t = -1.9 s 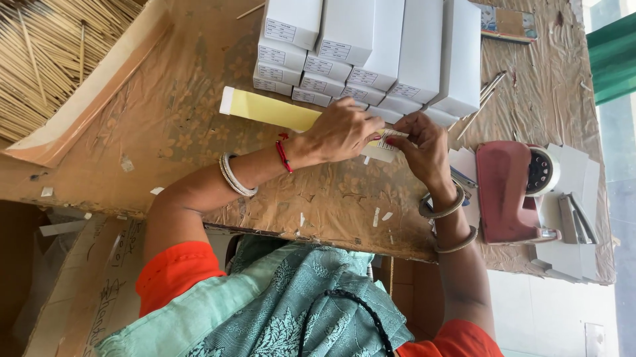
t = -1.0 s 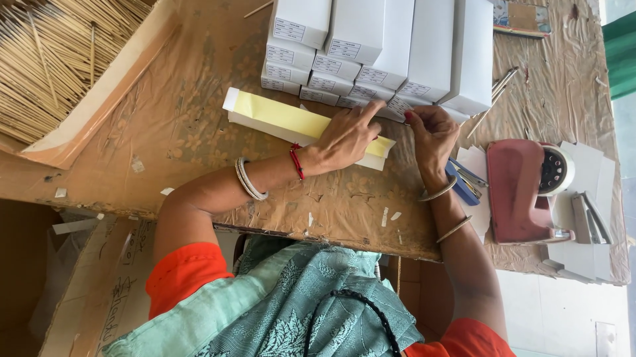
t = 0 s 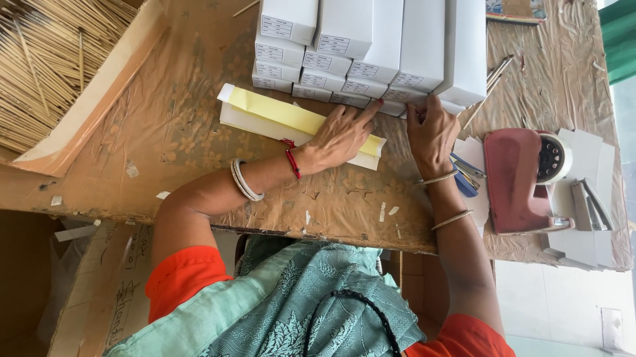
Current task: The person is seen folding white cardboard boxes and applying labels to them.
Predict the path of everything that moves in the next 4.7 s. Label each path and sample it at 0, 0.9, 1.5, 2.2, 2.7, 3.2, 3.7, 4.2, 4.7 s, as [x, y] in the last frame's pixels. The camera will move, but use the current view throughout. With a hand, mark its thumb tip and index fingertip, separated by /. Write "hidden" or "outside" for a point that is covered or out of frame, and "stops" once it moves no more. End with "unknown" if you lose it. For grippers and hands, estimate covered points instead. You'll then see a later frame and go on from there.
yellow label backing sheet: [301, 123] [427, 145] [405, 165] [367, 190] [395, 196] [367, 262] [375, 243] [373, 216] [370, 216]
small white printed label: [399, 96] [385, 92] stops
small white printed label: hidden hidden hidden hidden hidden hidden [363, 192] [391, 114] [367, 104]
left hand: [359, 130]/[361, 124] [344, 107]/[325, 103] [302, 125]/[300, 109] [297, 180]/[304, 168] [303, 176]/[313, 159] [346, 208]/[343, 205] [363, 182]/[362, 183] [346, 132]/[344, 134] [349, 133]/[335, 139]
right hand: [406, 106]/[418, 112] [499, 121]/[506, 118] [519, 199]/[515, 197] [442, 213]/[451, 210] [454, 224]/[469, 221] [386, 243]/[395, 209] [374, 187]/[374, 179] [396, 120]/[402, 121] [377, 111]/[382, 111]

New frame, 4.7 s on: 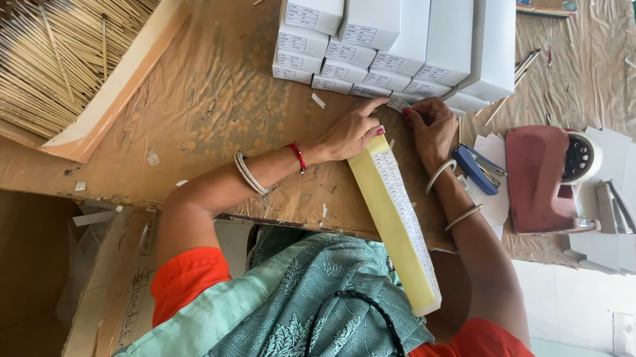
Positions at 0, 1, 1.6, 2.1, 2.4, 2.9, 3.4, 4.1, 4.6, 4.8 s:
yellow label backing sheet: [396, 220] [398, 222] [401, 199] [403, 194] [402, 204] [398, 204] [398, 204] [401, 197] [396, 192] [400, 190]
small white printed label: hidden hidden [381, 144] [428, 114] [493, 99] [478, 98] [480, 93] stops
small white printed label: hidden hidden hidden hidden hidden hidden hidden hidden [390, 153] [417, 136]
left hand: [378, 133]/[363, 139] [378, 133]/[366, 139] [381, 123]/[376, 122] [380, 122]/[372, 122] [382, 127]/[371, 126] [382, 128]/[370, 127] [381, 127]/[371, 127] [380, 122]/[369, 122] stops
right hand: [408, 111]/[413, 111] [413, 115]/[405, 107] [381, 144]/[389, 133] [437, 116]/[441, 117] [498, 105]/[509, 107] [481, 106]/[492, 105] [481, 97]/[494, 99] [422, 139]/[429, 124] [396, 149]/[400, 142] [432, 134]/[435, 134]

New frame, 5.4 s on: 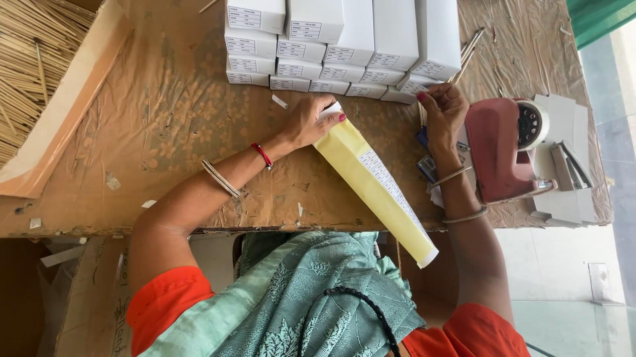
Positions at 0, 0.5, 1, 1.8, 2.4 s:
small white printed label: hidden hidden [369, 155] [410, 96] [394, 97]
right hand: [421, 94]/[427, 92] [420, 87]/[425, 87] [364, 155]/[371, 134] [422, 95]/[426, 95] [404, 100]/[409, 99]

